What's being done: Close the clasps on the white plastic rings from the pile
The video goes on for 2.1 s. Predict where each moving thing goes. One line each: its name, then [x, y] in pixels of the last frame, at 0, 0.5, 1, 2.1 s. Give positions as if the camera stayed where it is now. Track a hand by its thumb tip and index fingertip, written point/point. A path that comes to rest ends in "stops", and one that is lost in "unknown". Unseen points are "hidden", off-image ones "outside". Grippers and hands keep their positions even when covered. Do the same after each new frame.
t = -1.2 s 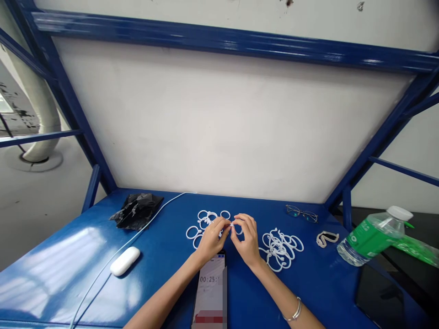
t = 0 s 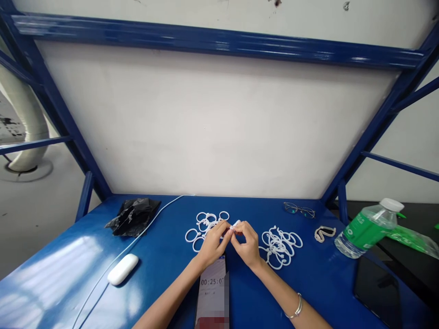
left hand: [232, 230]/[234, 234] [228, 229]/[235, 231] [232, 235]/[237, 219] [230, 230]/[231, 215]
right hand: [234, 230]/[233, 234] [233, 230]/[232, 230] [234, 230]/[232, 230] [234, 226]/[231, 222]

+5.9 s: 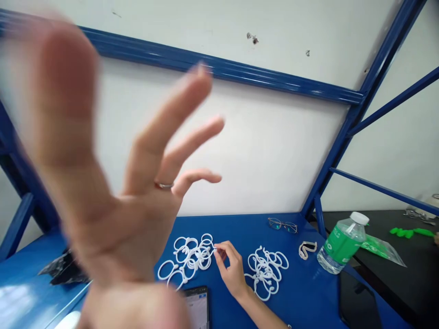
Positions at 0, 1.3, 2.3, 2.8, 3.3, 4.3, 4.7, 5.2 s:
white plastic clasp ring: [212, 249] [207, 249] [209, 251] [208, 252] [209, 250] [219, 209] [223, 212] [225, 219]
left hand: [201, 283]/[165, 178] [206, 257]/[207, 258] [207, 261]/[211, 254] [208, 260]/[211, 255] [207, 260]/[213, 254] [215, 202]/[213, 220] [227, 213]/[225, 221] [228, 219]/[228, 223]
right hand: [217, 252]/[213, 248] [218, 250]/[214, 256] [218, 254]/[218, 263] [218, 253]/[219, 265] [216, 254]/[215, 256] [223, 206]/[220, 207] [230, 215]/[224, 212] [235, 215]/[229, 220]

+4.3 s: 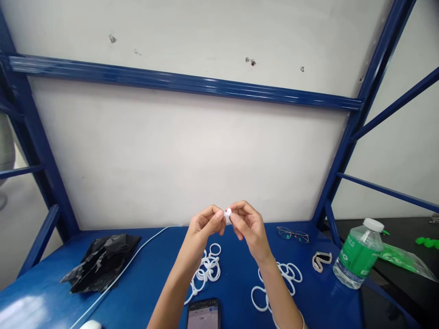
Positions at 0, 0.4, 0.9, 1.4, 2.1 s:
white plastic clasp ring: [227, 216] [231, 219] [233, 226] [233, 217] [237, 212]
left hand: [223, 209]/[221, 227] [234, 219]/[233, 228] [236, 226]/[236, 230] [229, 219]/[233, 220] [234, 220]/[234, 216]
right hand: [230, 213]/[228, 214] [237, 221]/[232, 219] [242, 222]/[237, 226] [241, 220]/[236, 215] [240, 220]/[228, 211]

